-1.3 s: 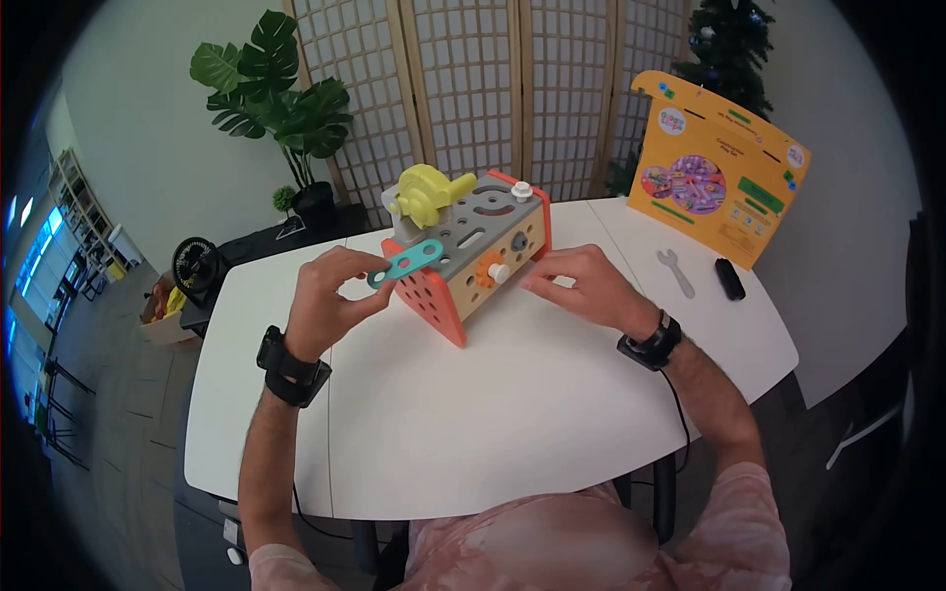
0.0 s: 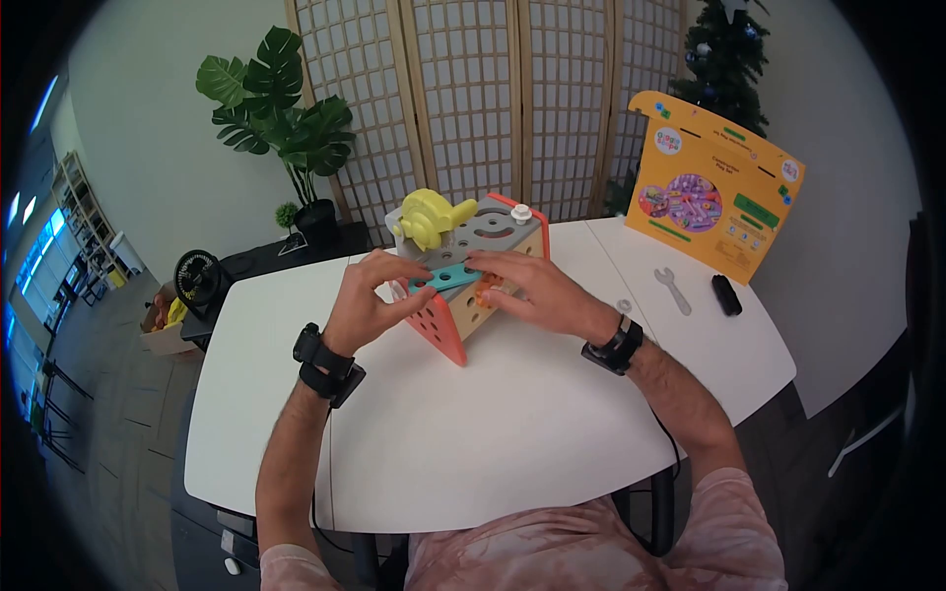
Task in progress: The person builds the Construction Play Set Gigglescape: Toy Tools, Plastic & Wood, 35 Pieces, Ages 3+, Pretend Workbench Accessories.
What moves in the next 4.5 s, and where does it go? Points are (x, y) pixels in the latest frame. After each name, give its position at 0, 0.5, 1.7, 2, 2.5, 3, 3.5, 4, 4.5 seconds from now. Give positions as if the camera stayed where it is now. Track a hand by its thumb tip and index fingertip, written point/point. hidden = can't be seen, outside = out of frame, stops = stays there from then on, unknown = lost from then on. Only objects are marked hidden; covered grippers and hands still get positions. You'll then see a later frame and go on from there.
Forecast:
small gray nut: (624, 306) (624, 306) hidden hidden (623, 306) (535, 324) (507, 331) stops
gray toy wrench: (673, 290) (673, 290) (673, 290) (673, 290) (673, 290) (673, 290) (673, 290) (642, 288) (615, 287)
left hand: (427, 291)/(426, 272) (428, 294)/(427, 271) (452, 330)/(440, 327) (439, 327)/(423, 327) (403, 362)/(386, 362) (406, 402)/(394, 391) stops
right hand: (488, 293)/(473, 264) (488, 294)/(474, 264) (598, 282)/(588, 278) (550, 289)/(536, 282) (648, 299)/(633, 301) (565, 330)/(542, 323) (535, 338)/(512, 330) (658, 278)/(643, 263) (641, 296)/(638, 291)

